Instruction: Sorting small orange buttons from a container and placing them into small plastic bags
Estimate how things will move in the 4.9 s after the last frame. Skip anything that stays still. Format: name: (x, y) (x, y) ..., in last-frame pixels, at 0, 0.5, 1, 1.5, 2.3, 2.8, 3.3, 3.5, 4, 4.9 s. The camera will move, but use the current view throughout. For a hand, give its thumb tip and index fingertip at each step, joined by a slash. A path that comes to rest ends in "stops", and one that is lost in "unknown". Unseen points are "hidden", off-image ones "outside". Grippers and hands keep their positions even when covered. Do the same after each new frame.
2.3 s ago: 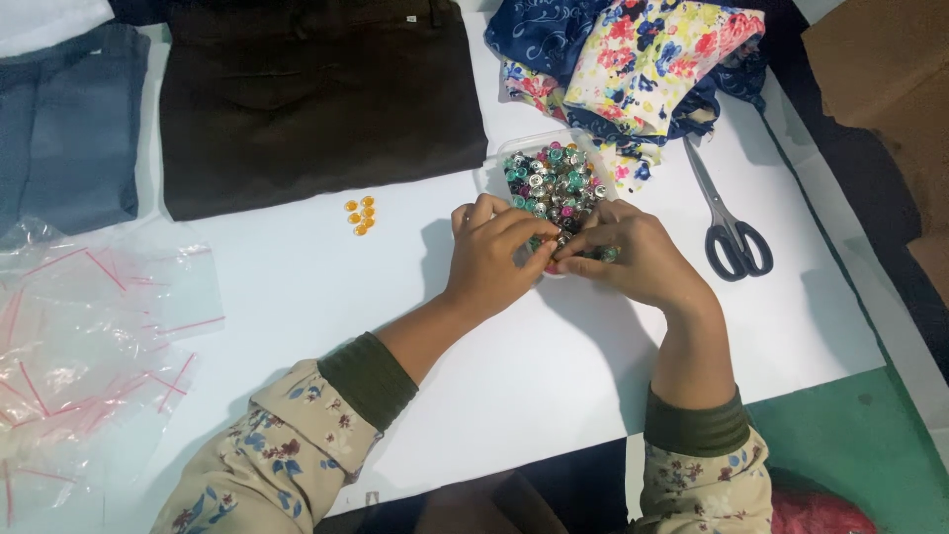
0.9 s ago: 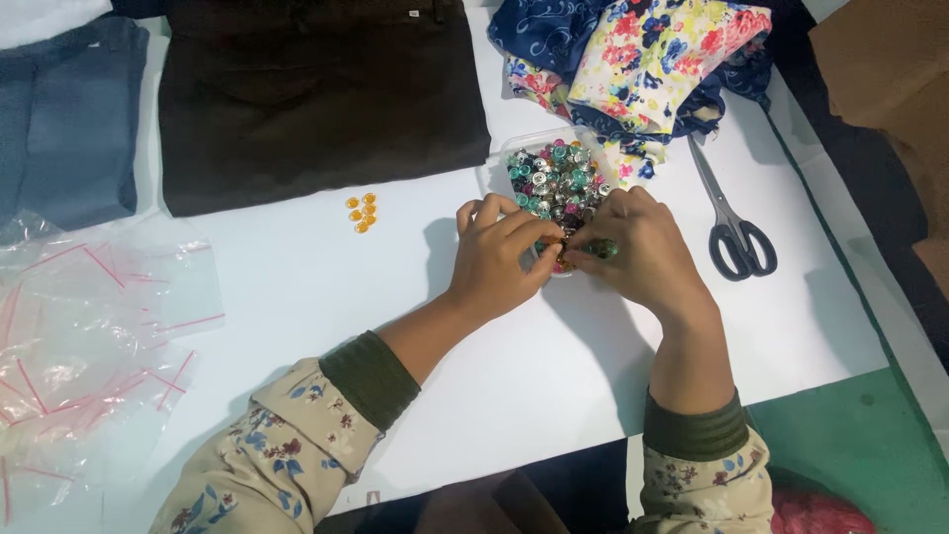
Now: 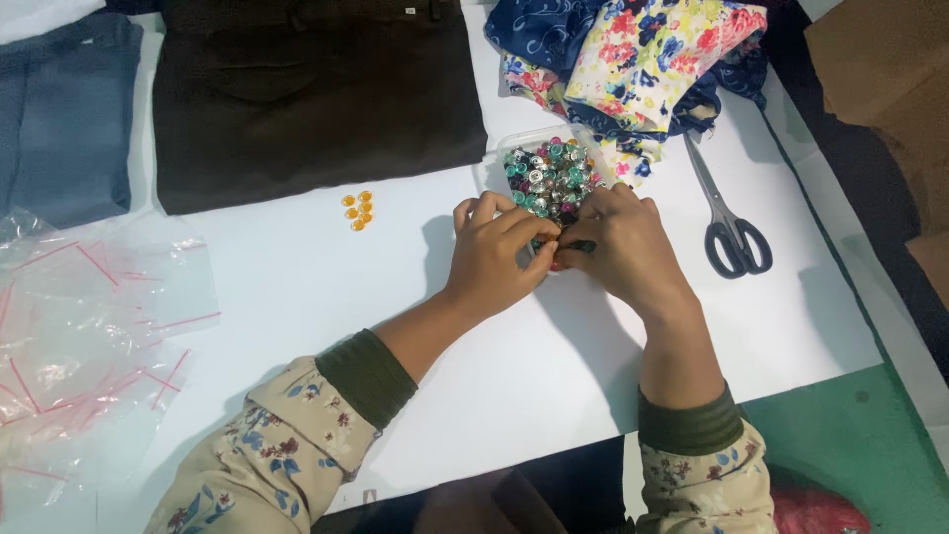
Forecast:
small clear zip bag with red seal: hidden hidden hidden hidden hidden (170, 297) (212, 272) (239, 275) (278, 227) (282, 286)
small clear zip bag with red seal: hidden hidden hidden hidden hidden hidden (190, 272) (216, 275) (125, 223) (148, 233)
left hand: (549, 242)/(552, 236) (545, 232)/(550, 223) (401, 264)/(400, 252) (353, 253)/(351, 241) (334, 251)/(333, 228) (151, 296)/(154, 267) (212, 282)/(205, 253) (239, 273)/(233, 261) (162, 267)/(175, 241) (282, 278)/(275, 282)
right hand: (559, 264)/(567, 246) (558, 239)/(565, 222) (429, 295)/(433, 300) (374, 234)/(371, 230) (364, 236)/(354, 238) (210, 317)/(197, 286) (228, 278)/(225, 269) (258, 272)/(252, 267) (298, 233)/(288, 231) (284, 278)/(270, 252)

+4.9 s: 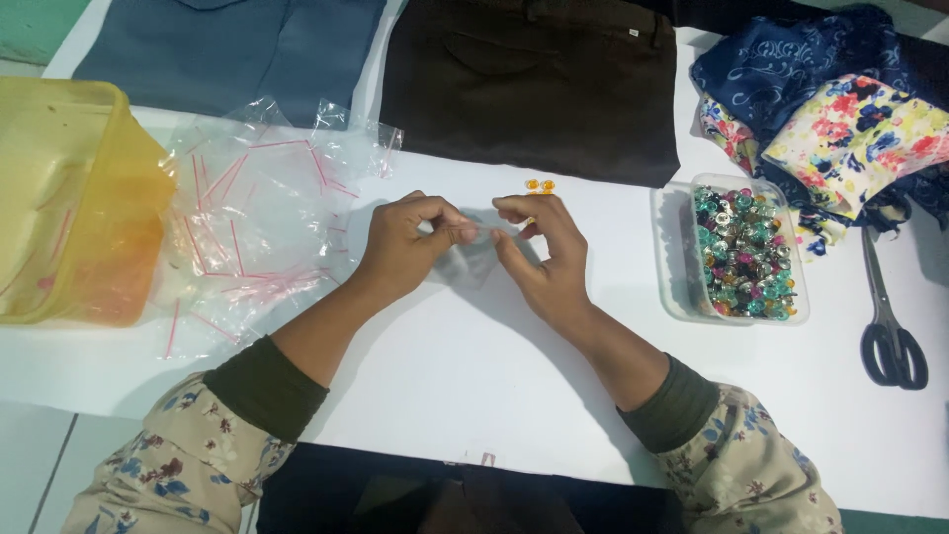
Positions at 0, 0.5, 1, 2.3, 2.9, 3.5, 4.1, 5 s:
small clear zip bag with red seal: (474, 237) (472, 253) (471, 270) (472, 266) (481, 245) (476, 247) (498, 223) (500, 218)
small orange button: (533, 222) (533, 222) (533, 222) (533, 222) (533, 222) (533, 222) (533, 222) (540, 200)
left hand: (478, 230)/(470, 231) (472, 248)/(455, 249) (478, 268)/(459, 262) (487, 278)/(480, 245) (471, 249)/(449, 230) (483, 251)/(501, 213) (522, 236)/(520, 189) (527, 231)/(519, 185)
right hand: (495, 230)/(497, 202) (487, 241)/(483, 246) (474, 263)/(471, 262) (493, 256)/(483, 257) (513, 236)/(499, 236) (485, 251)/(489, 233) (553, 213)/(547, 203) (539, 201)/(542, 186)

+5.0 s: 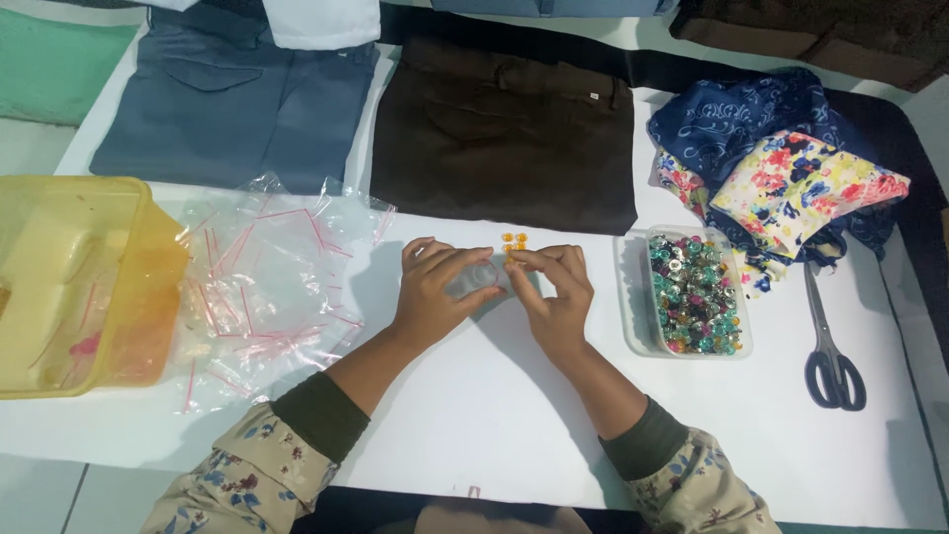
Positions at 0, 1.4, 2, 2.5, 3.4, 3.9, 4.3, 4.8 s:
right hand: (508, 264)/(510, 252) (520, 262)/(525, 255) (518, 256)/(521, 259) (513, 267)/(504, 257) (524, 250)/(521, 244) (518, 261)/(521, 256) (499, 265)/(499, 261) (512, 255)/(509, 248)

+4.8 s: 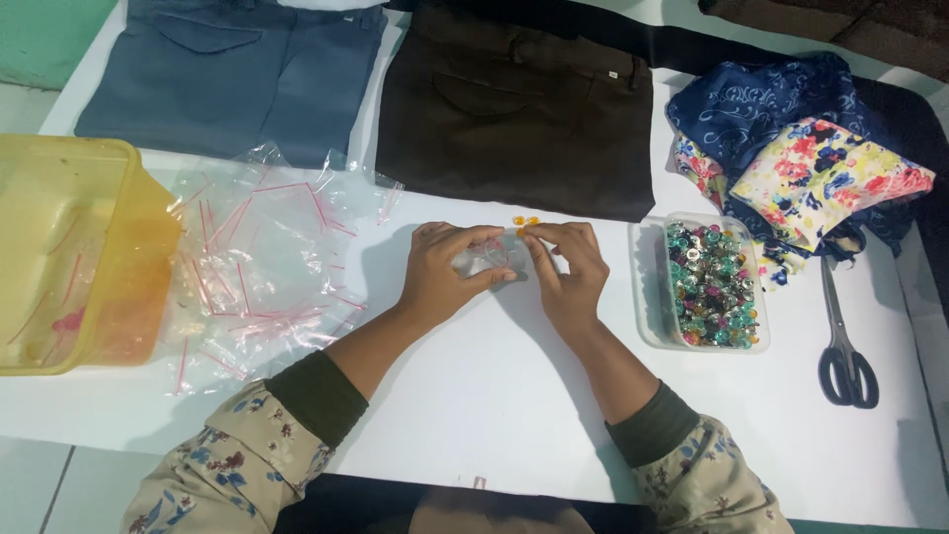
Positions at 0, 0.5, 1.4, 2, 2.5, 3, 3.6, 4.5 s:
right hand: (528, 238)/(525, 231) (523, 242)/(515, 233) (526, 245)/(520, 226) (531, 237)/(529, 227) (534, 233)/(529, 228) (510, 257)/(503, 251) (540, 232)/(534, 217) (507, 255)/(504, 248)

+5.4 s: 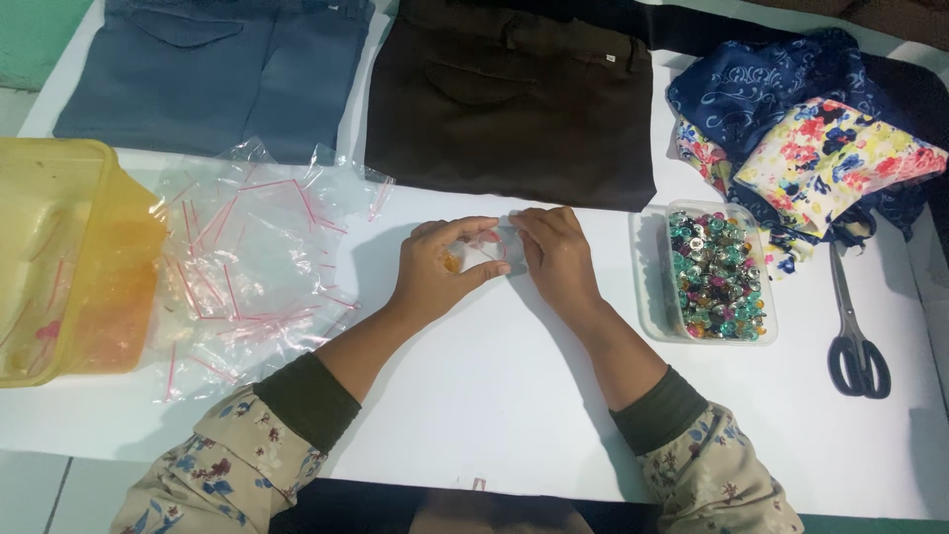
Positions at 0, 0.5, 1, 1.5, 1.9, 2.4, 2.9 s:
small clear zip bag with red seal: (473, 252) (474, 250) (473, 251) (491, 251) (494, 256) (487, 286) (480, 270)
left hand: (509, 267)/(496, 223) (507, 266)/(489, 209) (504, 262)/(491, 208) (491, 252)/(504, 217) (493, 244)/(506, 239) (491, 241)/(494, 251) (471, 229)/(472, 235)
right hand: (525, 232)/(513, 221) (517, 233)/(510, 226) (518, 240)/(496, 232) (502, 251)/(497, 245) (502, 253)/(503, 246) (499, 254)/(500, 226) (477, 277)/(479, 269)

